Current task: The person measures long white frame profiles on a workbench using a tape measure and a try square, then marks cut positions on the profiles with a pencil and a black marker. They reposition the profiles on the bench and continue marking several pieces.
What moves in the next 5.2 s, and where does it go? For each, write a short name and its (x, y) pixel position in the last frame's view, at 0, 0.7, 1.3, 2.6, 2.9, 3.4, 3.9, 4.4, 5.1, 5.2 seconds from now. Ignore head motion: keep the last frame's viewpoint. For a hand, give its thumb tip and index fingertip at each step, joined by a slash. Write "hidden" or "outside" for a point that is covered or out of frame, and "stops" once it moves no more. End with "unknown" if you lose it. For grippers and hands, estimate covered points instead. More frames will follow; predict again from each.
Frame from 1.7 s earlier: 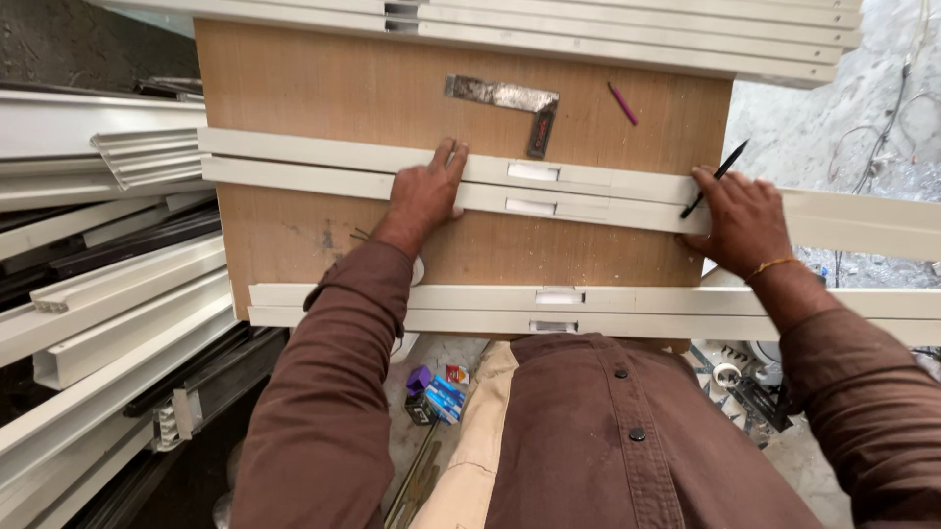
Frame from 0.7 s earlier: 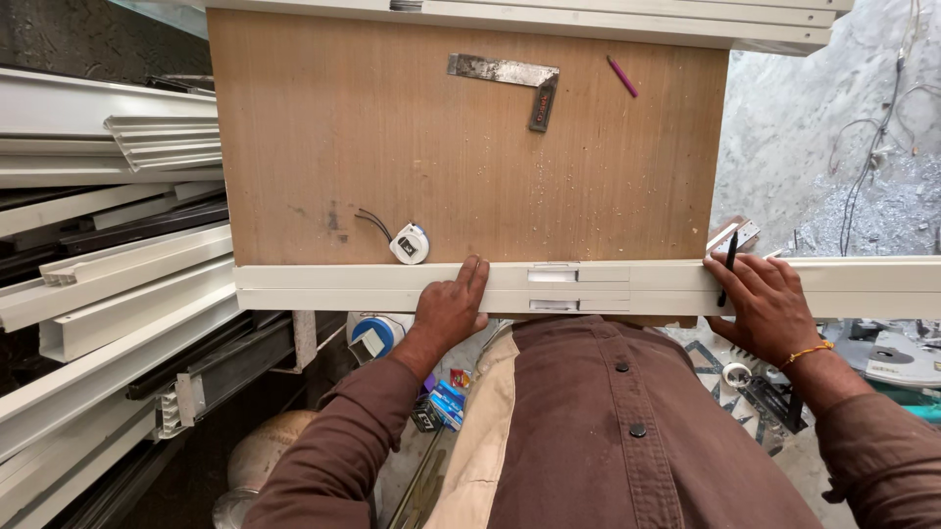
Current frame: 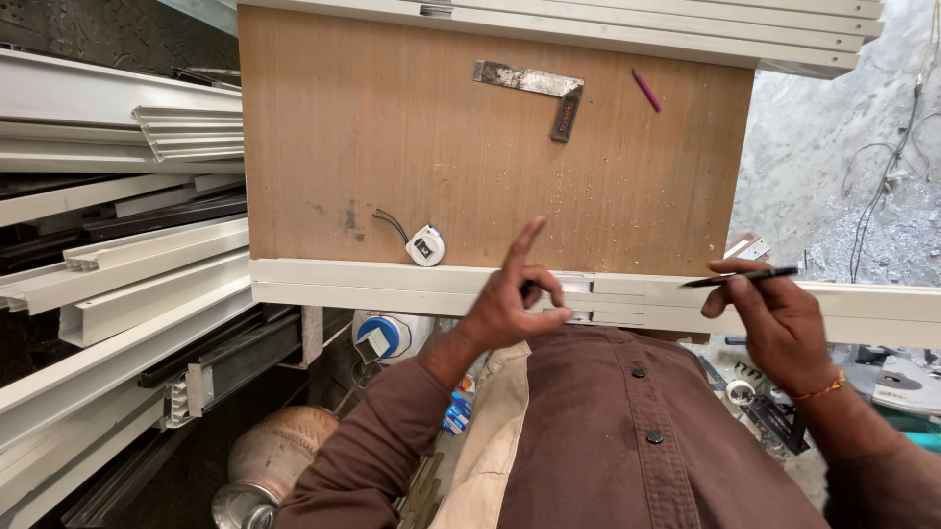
pair of white slotted frame profiles: hidden hidden hidden (514, 160) (523, 165) (525, 169) (523, 170) (536, 178) (561, 194) (561, 195)
black marker: (743, 276) (614, 286) (459, 258) (454, 185) (460, 185) (442, 204) (452, 172) (478, 153) (499, 190) (498, 190)
left hand: (563, 314)/(535, 216) (610, 319)/(603, 211) (475, 267)/(475, 247) (477, 143)/(475, 151) (480, 150)/(480, 162) (469, 176)/(469, 187) (472, 165)/(458, 169) (470, 165)/(475, 129) (512, 222)/(497, 157) (514, 220)/(499, 155)
right hand: (725, 285)/(711, 270) (601, 295)/(593, 282) (875, 51)/(894, 42) (903, 208)/(869, 215) (878, 191)/(851, 203) (839, 229)/(896, 177) (720, 254)/(755, 174) (706, 226)/(706, 154) (727, 221)/(732, 180) (727, 221)/(733, 181)

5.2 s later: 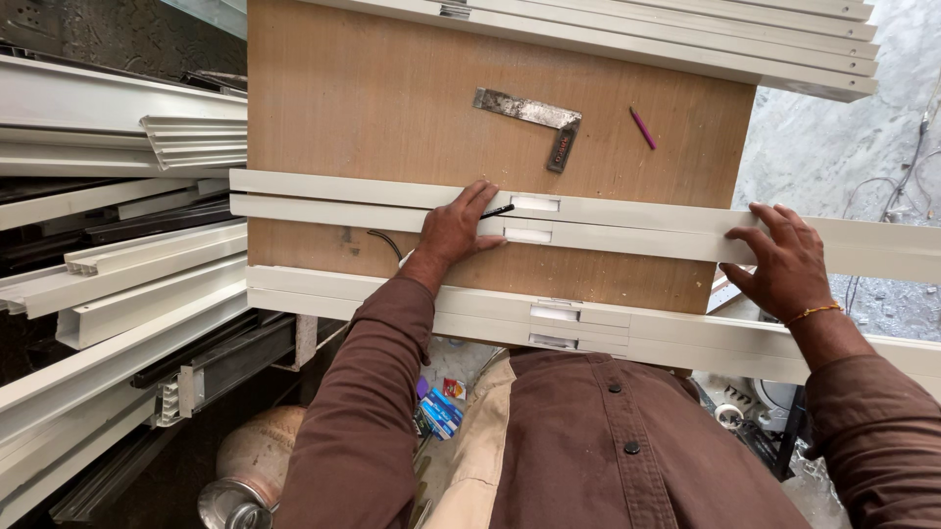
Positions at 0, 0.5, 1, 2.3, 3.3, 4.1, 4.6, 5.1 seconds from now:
black marker: (494, 213) (496, 209) (481, 159) (585, 169) (789, 245) (805, 252) (722, 240) (681, 231)
black marker cap: hidden hidden (488, 160) (561, 164) (599, 189) stops
white and blue tape measure: (406, 260) (406, 260) hidden (470, 313) (467, 252) (455, 199) stops
left hand: (509, 244)/(497, 180) (515, 240)/(498, 180) (479, 160)/(481, 141) (474, 297)/(484, 283) (496, 253)/(479, 238) (484, 203)/(480, 195) stops
right hand: (715, 260)/(721, 222) (718, 260)/(731, 227) (656, 192)/(666, 159) (583, 172)/(582, 164) (747, 226)/(747, 230) (750, 230)/(783, 211) (679, 233)/(701, 209) (679, 235)/(670, 217)

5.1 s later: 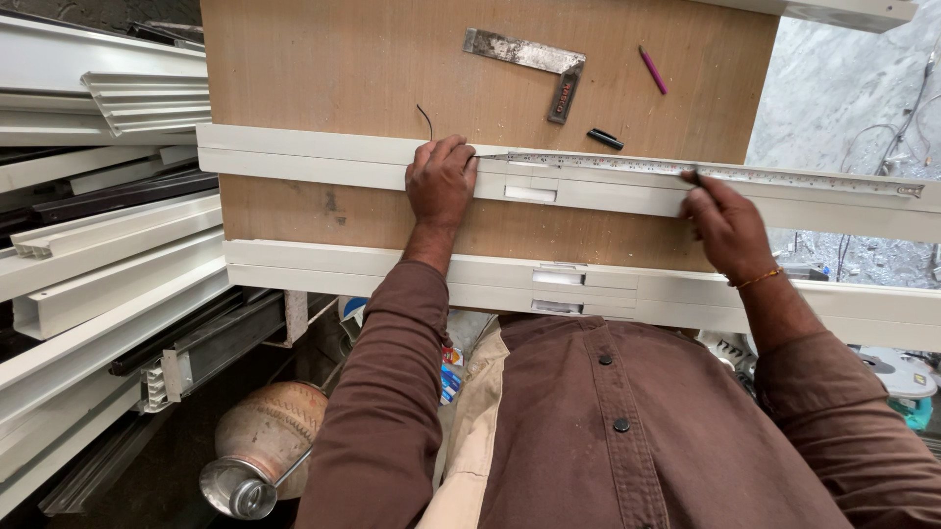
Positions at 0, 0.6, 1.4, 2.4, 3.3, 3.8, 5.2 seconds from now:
black marker: (694, 181) (678, 174) (661, 175) (658, 177) (694, 224) (662, 184) (656, 185)
white and blue tape measure: (447, 154) (448, 155) (447, 157) (445, 156) (426, 148) (441, 99) (431, 112)
metal try square: (541, 57) (541, 57) (541, 57) (541, 57) (541, 57) (541, 57) (594, 171)
left hand: (475, 158)/(471, 151) (474, 159)/(471, 151) (471, 161)/(468, 152) (470, 162)/(467, 153) (468, 162)/(441, 123) (491, 89)/(475, 76) (551, 231)/(598, 183)
right hand: (691, 186)/(681, 166) (653, 158)/(628, 177) (629, 169)/(626, 157) (628, 172)/(623, 161) (661, 233)/(668, 209) (637, 217)/(647, 163) (637, 213)/(640, 163)

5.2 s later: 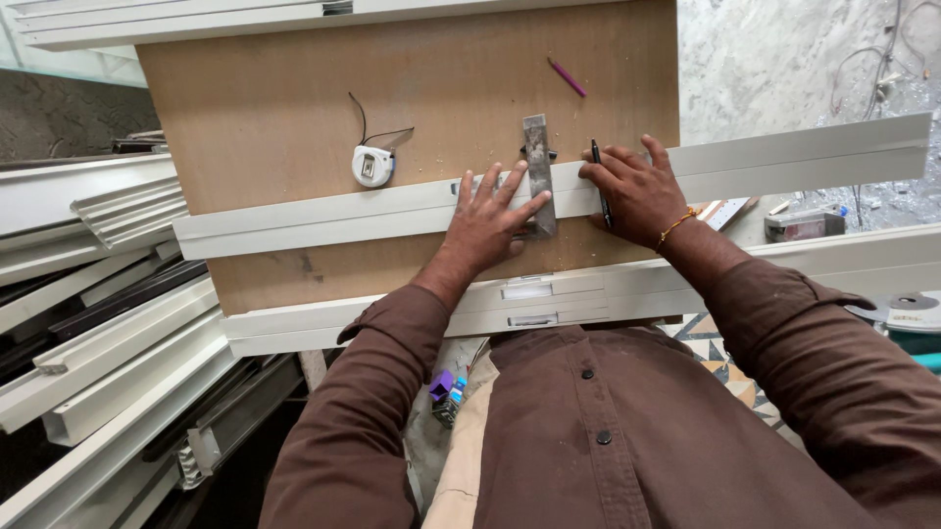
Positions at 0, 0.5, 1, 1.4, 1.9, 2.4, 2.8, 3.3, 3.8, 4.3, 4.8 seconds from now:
black marker: (601, 184) outside (750, 189) (607, 203) (588, 173) (589, 173) (588, 179) (573, 191) (579, 219) (585, 240) (619, 168)
left hand: (517, 246)/(547, 193) (514, 246)/(543, 195) (515, 246)/(544, 195) (519, 243)/(548, 192) (521, 242)/(550, 192) (523, 245)/(552, 193) (522, 243)/(550, 192) (522, 242)/(551, 191) (524, 240)/(552, 190) (522, 243)/(550, 189) (526, 237)/(520, 211)
right hand: (592, 213)/(580, 167) (888, 136)/outside unknown

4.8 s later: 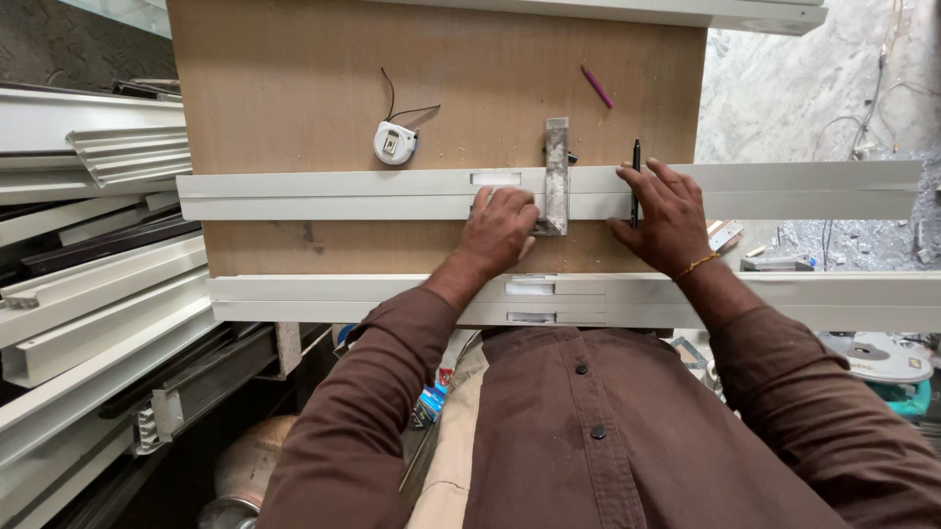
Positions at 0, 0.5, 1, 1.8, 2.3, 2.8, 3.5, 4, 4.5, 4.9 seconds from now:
pair of white slotted frame profiles: (529, 193) (525, 194) (524, 252) (604, 305) (676, 330) (679, 328) (672, 331) (667, 329) (662, 326) (654, 326)
black marker: (635, 182) (621, 169) (651, 255) (926, 432) (893, 342) (886, 333) (862, 343) (846, 333) (851, 337) (851, 350)
metal try square: (556, 185) (498, 75) (508, 75) stops
left hand: (533, 239)/(532, 212) (517, 119)/(498, 87) (429, 254)/(434, 244) (472, 266)/(533, 185) (584, 282)/(649, 209) (592, 280)/(653, 204) (589, 288)/(645, 209) (585, 285)/(638, 207) (583, 280)/(636, 205) (576, 278)/(628, 205)
right hand: (611, 220)/(618, 169) (610, 224)/(602, 156) (631, 312)/(636, 238) (867, 408)/(879, 409) (830, 370)/(796, 346) (810, 363)/(796, 342) (786, 366)/(773, 344) (775, 358)/(764, 335) (782, 364)/(768, 344) (789, 375)/(773, 357)

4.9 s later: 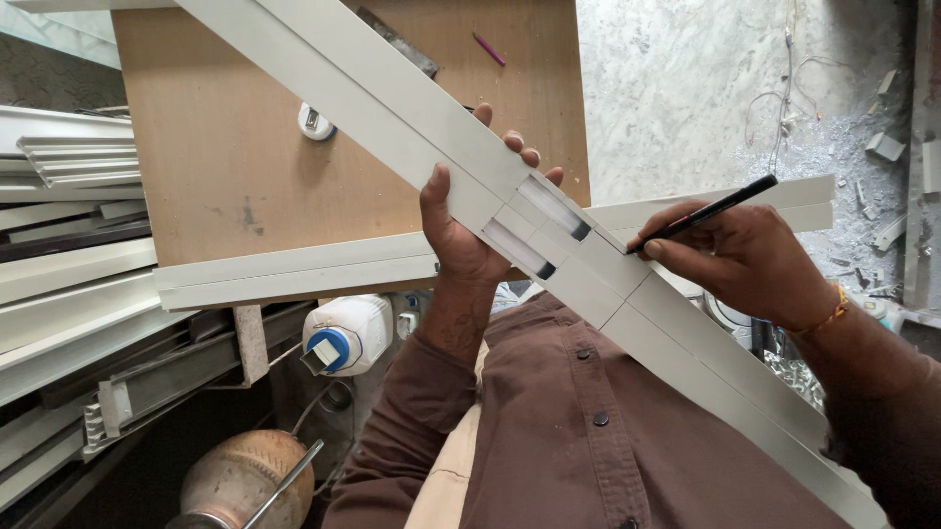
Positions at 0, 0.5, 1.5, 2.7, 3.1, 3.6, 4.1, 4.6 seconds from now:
pair of white slotted frame profiles: (553, 244) (548, 242) (552, 244) (555, 246) (554, 245) (552, 244) (549, 244) (546, 226)
black marker: (701, 215) (716, 234) (694, 215) (653, 200) (657, 202) (682, 227) (699, 243) (873, 343)
left hand: (437, 170)/(485, 110) (434, 171)/(483, 112) (439, 169)/(486, 113) (444, 171)/(490, 112) (443, 170)/(489, 111) (440, 169)/(486, 114) (437, 170)/(483, 116) (424, 160)/(459, 106)
right hand: (656, 250)/(644, 240) (673, 268)/(661, 259) (665, 241)/(646, 229) (633, 220)/(622, 213) (638, 223)/(629, 215) (667, 247)/(656, 236) (683, 265)/(672, 252) (813, 328)/(792, 326)

